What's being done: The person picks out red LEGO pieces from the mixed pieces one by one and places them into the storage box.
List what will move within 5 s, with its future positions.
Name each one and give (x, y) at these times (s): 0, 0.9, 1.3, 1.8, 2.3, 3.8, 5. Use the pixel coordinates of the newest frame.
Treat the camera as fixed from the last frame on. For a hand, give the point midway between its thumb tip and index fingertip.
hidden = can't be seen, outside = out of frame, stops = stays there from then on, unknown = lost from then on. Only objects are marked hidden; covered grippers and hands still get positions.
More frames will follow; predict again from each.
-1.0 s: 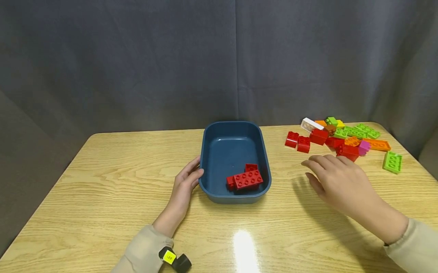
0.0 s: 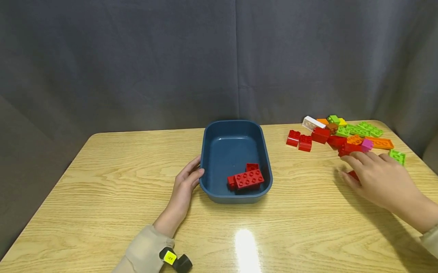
flat red LEGO piece: (355, 176) (354, 177) (353, 177) (352, 176) (344, 170) (283, 155) (254, 147)
right hand: (335, 165) (342, 174) (343, 175) (341, 174) (333, 166) (275, 152) (247, 147)

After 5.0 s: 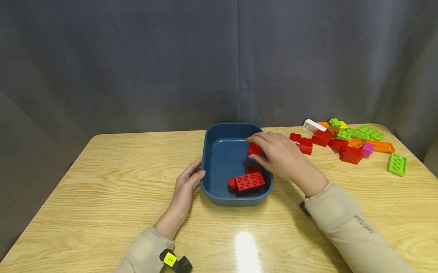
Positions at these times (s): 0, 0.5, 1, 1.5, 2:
flat red LEGO piece: (255, 149) (251, 150) (248, 153) stops
right hand: (247, 149) (244, 151) (245, 151) (256, 143) (272, 137)

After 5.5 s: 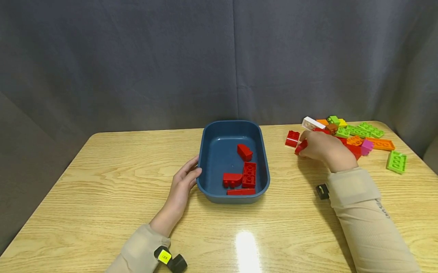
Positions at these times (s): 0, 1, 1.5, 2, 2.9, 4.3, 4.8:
red curved LEGO brick: (301, 146) (288, 137) (278, 135) (264, 134) (256, 145) (249, 154) (249, 154)
right hand: (297, 149) (283, 138) (273, 135) (258, 135) (251, 147) (256, 142) (264, 135)

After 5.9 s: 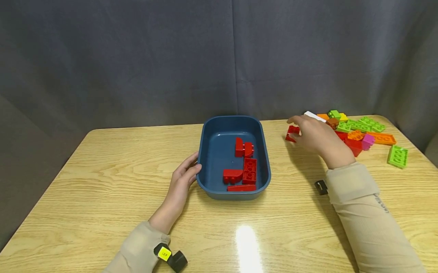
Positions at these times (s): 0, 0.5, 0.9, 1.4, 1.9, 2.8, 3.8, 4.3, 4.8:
red curved LEGO brick: (292, 134) (292, 134) (292, 134) (293, 134) (291, 134) (290, 137) (287, 133) (283, 131) (280, 130)
right hand: (287, 130) (289, 131) (290, 127) (286, 130) (285, 136) (285, 138) (281, 135) (278, 133) (275, 132)

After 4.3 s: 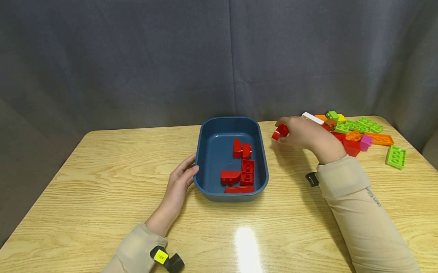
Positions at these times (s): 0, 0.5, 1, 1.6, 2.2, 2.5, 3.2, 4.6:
red curved LEGO brick: (281, 132) (277, 130) (272, 130) (266, 130) (257, 133) (253, 136) (252, 139) (254, 151)
right hand: (276, 134) (273, 133) (268, 132) (263, 132) (253, 136) (249, 139) (248, 142) (258, 133)

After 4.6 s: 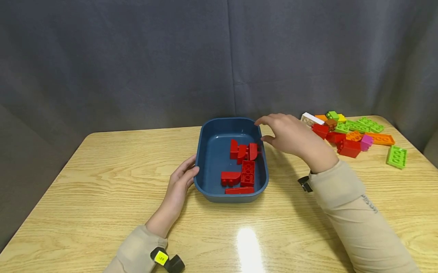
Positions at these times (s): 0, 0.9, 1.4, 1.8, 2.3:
right hand: (258, 134) (268, 128) (275, 126) (280, 125) unknown

